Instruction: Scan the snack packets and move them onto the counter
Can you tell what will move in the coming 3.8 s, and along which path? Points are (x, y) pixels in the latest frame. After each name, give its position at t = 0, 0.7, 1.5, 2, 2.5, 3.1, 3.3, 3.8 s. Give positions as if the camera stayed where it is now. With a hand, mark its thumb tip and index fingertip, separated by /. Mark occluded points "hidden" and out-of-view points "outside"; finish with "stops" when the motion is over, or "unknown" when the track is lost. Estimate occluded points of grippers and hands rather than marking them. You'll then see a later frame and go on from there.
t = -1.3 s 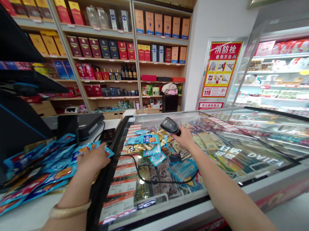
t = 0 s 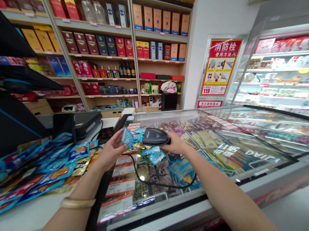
black barcode scanner: (155, 137) (155, 138) (169, 124) (169, 126) (168, 126) (164, 126) (160, 131) (157, 135)
blue snack packet: (127, 138) (127, 138) (125, 143) stops
blue snack packet: (79, 151) (79, 151) (79, 151) (79, 151) (88, 147) (113, 132) (121, 134) (125, 134)
left hand: (130, 144)/(125, 129) (130, 144)/(126, 129) (129, 143)/(129, 134) (100, 148)/(92, 147) (99, 148)/(90, 140) (116, 135)/(113, 127) (123, 140)/(117, 124) (128, 142)/(121, 125)
right hand: (160, 146)/(156, 142) (159, 148)/(155, 143) (171, 133)/(172, 130) (171, 134)/(171, 129) (171, 134)/(170, 130) (165, 136)/(163, 133) (160, 141)/(158, 137) (159, 146)/(157, 145)

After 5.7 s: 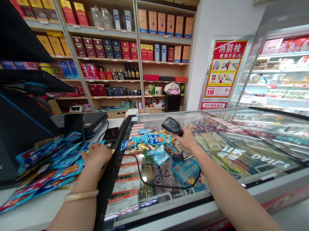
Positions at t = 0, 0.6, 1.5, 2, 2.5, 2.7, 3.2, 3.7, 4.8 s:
black barcode scanner: (172, 126) (168, 127) (157, 139) (164, 130) (177, 123) (176, 124) (175, 125) (173, 126) (157, 140)
blue snack packet: (103, 140) (119, 129) (123, 132) (125, 131) (148, 136) (148, 137) (150, 138) (150, 138) hidden
gold snack packet: hidden hidden (102, 164) (102, 164) (102, 164) (102, 164) (102, 164) (103, 165) (123, 140)
right hand: (173, 134)/(173, 132) (170, 136)/(169, 133) (161, 149)/(158, 145) (167, 140)/(165, 135) (178, 131)/(180, 128) (177, 132)/(179, 129) (177, 133)/(178, 130) (175, 134)/(176, 130) (163, 149)/(160, 146)

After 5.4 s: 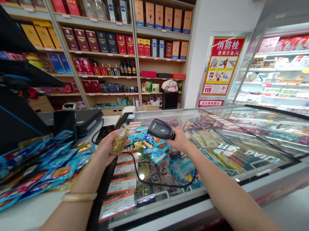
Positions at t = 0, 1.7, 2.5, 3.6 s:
black barcode scanner: (161, 129) (170, 123) (164, 128) (154, 139)
gold snack packet: (120, 140) (140, 136) stops
gold snack packet: hidden (99, 154) (116, 140) (116, 142)
left hand: (122, 133)/(124, 131) (111, 156)/(111, 144) (113, 130)/(123, 129) (112, 130)/(123, 129)
right hand: (164, 139)/(163, 135) (173, 132)/(173, 126) (166, 138)/(165, 134) (160, 149)/(156, 145)

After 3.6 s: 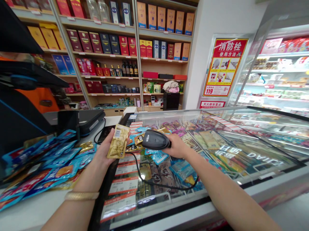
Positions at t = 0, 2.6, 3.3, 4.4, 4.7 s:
black barcode scanner: (156, 140) (169, 125) (161, 132) (153, 140) (154, 139)
gold snack packet: (118, 142) (145, 136) stops
right hand: (162, 150)/(157, 145) (173, 134)/(172, 129) (164, 142)/(161, 136) (156, 151)/(153, 148) (156, 150)/(153, 145)

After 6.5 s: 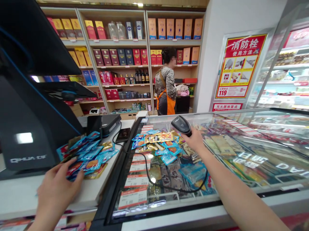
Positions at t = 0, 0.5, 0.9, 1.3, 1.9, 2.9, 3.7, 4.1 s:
black barcode scanner: (181, 125) (179, 127) (177, 127) (176, 127) (167, 137) (165, 141) (180, 126) (182, 126)
blue snack packet: (68, 175) (99, 152) (120, 137) (136, 125) (139, 133) (140, 134) (149, 135) (149, 133)
right hand: (182, 133)/(183, 130) (180, 135)/(181, 132) (179, 136)/(180, 133) (178, 136)/(178, 133) (171, 147)/(168, 143) (169, 151)/(164, 146) (180, 134)/(181, 131) (182, 133)/(183, 131)

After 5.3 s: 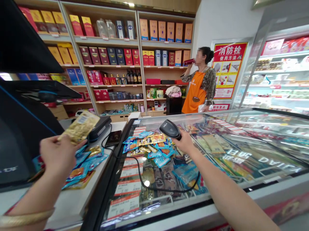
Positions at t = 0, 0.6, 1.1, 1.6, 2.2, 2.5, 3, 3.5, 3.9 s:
black barcode scanner: (170, 129) (166, 132) (163, 136) (164, 136) (177, 124) (176, 126) (175, 128) (172, 131) (171, 131)
gold snack packet: (80, 128) (134, 136) (135, 137) (136, 138) (152, 137) (152, 140) stops
left hand: (79, 137)/(79, 138) (129, 143)/(131, 142) (130, 143)/(132, 141) (131, 143)/(133, 141) (148, 137)/(148, 137) (143, 144)/(140, 138) (61, 147)/(58, 148) (60, 132)/(50, 138) (71, 146)/(63, 150)
right hand: (171, 138)/(172, 136) (168, 142)/(166, 138) (166, 145)/(164, 142) (167, 145)/(164, 141) (177, 132)/(179, 130) (176, 133)/(178, 131) (175, 136)/(176, 133) (174, 138)/(174, 134) (173, 139)/(173, 135)

